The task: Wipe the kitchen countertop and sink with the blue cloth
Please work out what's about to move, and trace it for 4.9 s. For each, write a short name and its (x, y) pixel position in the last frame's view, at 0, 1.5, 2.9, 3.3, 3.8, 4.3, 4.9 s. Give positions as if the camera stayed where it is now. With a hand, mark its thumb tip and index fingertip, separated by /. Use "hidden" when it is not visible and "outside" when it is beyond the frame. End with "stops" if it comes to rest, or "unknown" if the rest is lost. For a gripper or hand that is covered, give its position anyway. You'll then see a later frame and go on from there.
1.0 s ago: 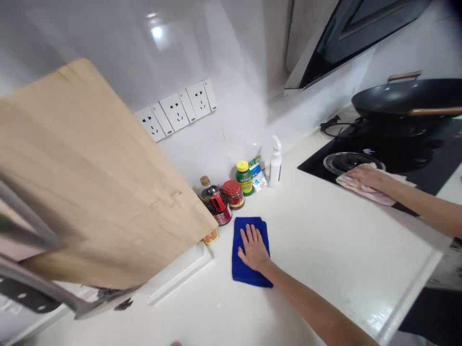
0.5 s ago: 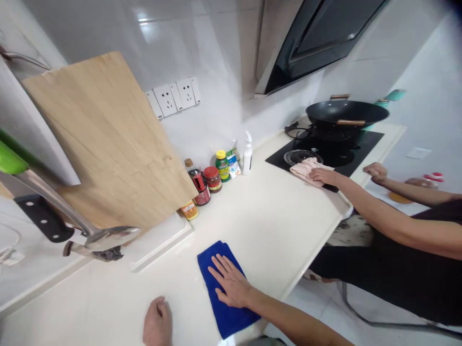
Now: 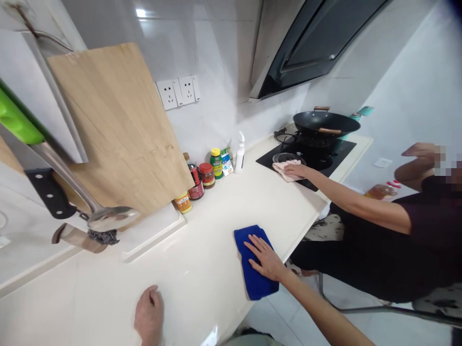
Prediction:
blue cloth: (256, 261) (214, 234) outside outside (107, 330) (112, 284) (116, 331)
left hand: (152, 293)/(156, 289) (152, 296)/(157, 293) (168, 343)/(160, 316) outside (120, 314)/(114, 297) (121, 273)/(118, 260) (131, 315)/(125, 298)
right hand: (252, 261)/(245, 244) (203, 226)/(203, 214) (244, 281)/(240, 266) (244, 284)/(240, 266) unknown

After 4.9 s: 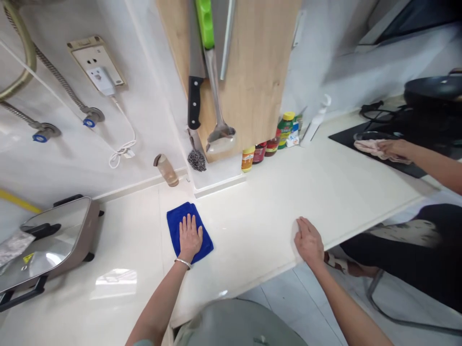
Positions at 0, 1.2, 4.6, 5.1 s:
blue cloth: (189, 234) (228, 274) (131, 214) (171, 212)
left hand: (199, 228)/(194, 216) (249, 298)/(246, 268) (141, 206)/(133, 202) (181, 209)/(175, 199)

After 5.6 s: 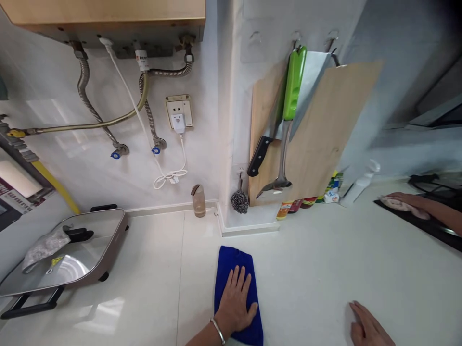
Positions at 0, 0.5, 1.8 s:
blue cloth: (238, 293) (206, 283) (215, 265)
left hand: (253, 304)/(250, 273) (216, 282)/(217, 262) (227, 264)/(224, 247)

